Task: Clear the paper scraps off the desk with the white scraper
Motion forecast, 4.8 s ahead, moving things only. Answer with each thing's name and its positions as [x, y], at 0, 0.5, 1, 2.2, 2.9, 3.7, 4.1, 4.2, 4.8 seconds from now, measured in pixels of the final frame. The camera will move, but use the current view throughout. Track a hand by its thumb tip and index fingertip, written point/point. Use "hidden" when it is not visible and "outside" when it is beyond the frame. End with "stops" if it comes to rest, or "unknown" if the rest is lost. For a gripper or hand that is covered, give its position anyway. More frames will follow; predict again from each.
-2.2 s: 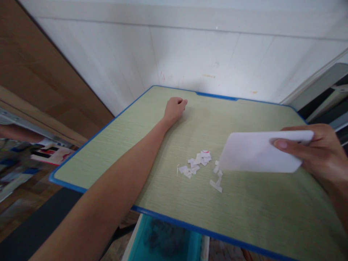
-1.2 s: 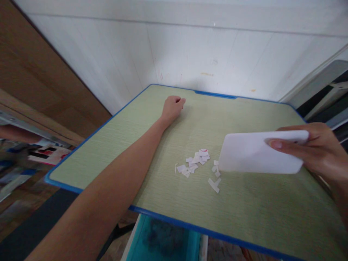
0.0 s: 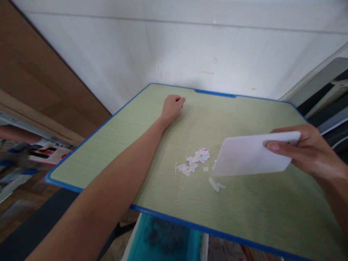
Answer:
white plastic scraper: [253, 154] [243, 153] [260, 160] [249, 174] [236, 164] [267, 199] [281, 208] [285, 210] [259, 141]
bunch of small paper scraps: [214, 180] [215, 185] [220, 183] [226, 197] [226, 199] [254, 236] [269, 254] [273, 259] hidden
right hand: [259, 149]/[272, 158] [250, 152]/[260, 159] [265, 151]/[273, 159] [261, 172]/[255, 175] [246, 162]/[255, 166] [282, 195]/[298, 189] unknown

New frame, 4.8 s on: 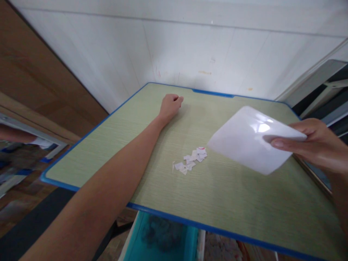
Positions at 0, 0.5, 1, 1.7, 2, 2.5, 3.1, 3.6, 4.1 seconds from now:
white plastic scraper: [254, 140] [256, 148] [242, 158] [221, 178] [211, 179] [248, 131] [246, 141] [251, 143] [252, 154]
bunch of paper scraps with red mark: [201, 153] [201, 153] [201, 153] [201, 153] [201, 153] [201, 153] [203, 161] [204, 167] [206, 170]
right hand: [265, 147]/[267, 153] [258, 143]/[264, 154] [246, 155]/[254, 165] [226, 177]/[239, 185] [216, 178]/[231, 183] [250, 125]/[255, 127] [245, 134]/[257, 146] [251, 137]/[262, 144] [255, 147]/[263, 152]

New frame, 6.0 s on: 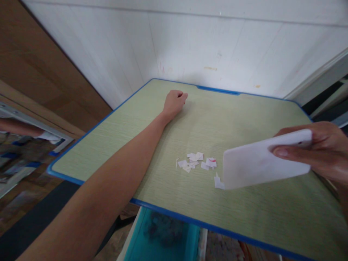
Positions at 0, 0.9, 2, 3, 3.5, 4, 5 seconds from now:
white plastic scraper: [265, 159] [263, 160] [261, 161] [262, 155] [257, 145] [262, 146] [251, 149]
bunch of paper scraps with red mark: [214, 173] [215, 175] [222, 190] [221, 191] [221, 191] [220, 189] [218, 191]
right hand: [265, 157]/[278, 162] [263, 157]/[274, 161] [263, 158]/[273, 162] [266, 148]/[273, 154] [260, 139]/[269, 146] [266, 138]/[269, 141] [256, 146]/[261, 146]

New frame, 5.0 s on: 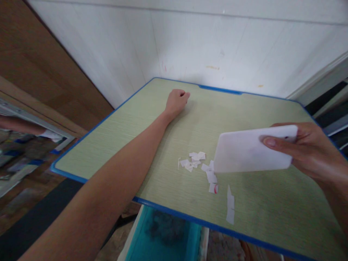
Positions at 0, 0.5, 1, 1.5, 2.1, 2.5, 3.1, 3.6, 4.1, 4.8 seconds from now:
white plastic scraper: [253, 149] [256, 146] [256, 153] [257, 156] [255, 153] [255, 153] [254, 155] [255, 156] [262, 151] [259, 163]
bunch of paper scraps with red mark: [220, 191] [220, 191] [222, 197] [222, 198] [222, 198] [222, 198] [222, 198] [222, 198] [222, 198] [224, 206]
right hand: [258, 146]/[264, 146] [260, 142]/[266, 145] [263, 146]/[267, 152] [263, 147]/[267, 152] [260, 145]/[264, 150] [260, 145]/[264, 151] [257, 151]/[263, 153] [259, 149]/[264, 154] [267, 143]/[273, 150] [262, 156]/[265, 159]

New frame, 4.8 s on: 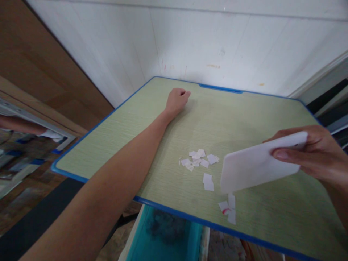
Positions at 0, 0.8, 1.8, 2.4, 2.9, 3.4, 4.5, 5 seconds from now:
white plastic scraper: [261, 162] [250, 160] [266, 169] [266, 166] [295, 186] [283, 194] hidden [294, 195]
bunch of paper scraps with red mark: [225, 205] [224, 209] [240, 209] [255, 223] [277, 237] [289, 252] hidden hidden
right hand: [264, 156]/[267, 159] [259, 158]/[260, 158] [278, 162]/[276, 165] [276, 159]/[274, 159] [299, 177]/[297, 181] [285, 178]/[284, 178] unknown

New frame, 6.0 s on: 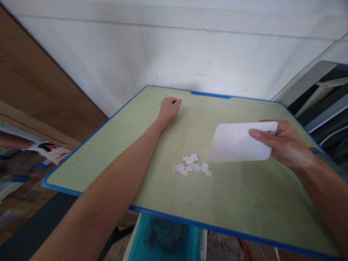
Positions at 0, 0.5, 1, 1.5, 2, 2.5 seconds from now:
white plastic scraper: [243, 142] [239, 145] [242, 150] [243, 152] [248, 152] [245, 161]
bunch of white paper scraps: [206, 169] [206, 173] [211, 184] [210, 182] [216, 192] [216, 191]
right hand: [247, 136]/[249, 138] [245, 141]/[249, 143] [248, 141]/[251, 146] [248, 144]/[253, 147] [252, 143]/[257, 148] [250, 152]/[255, 155]

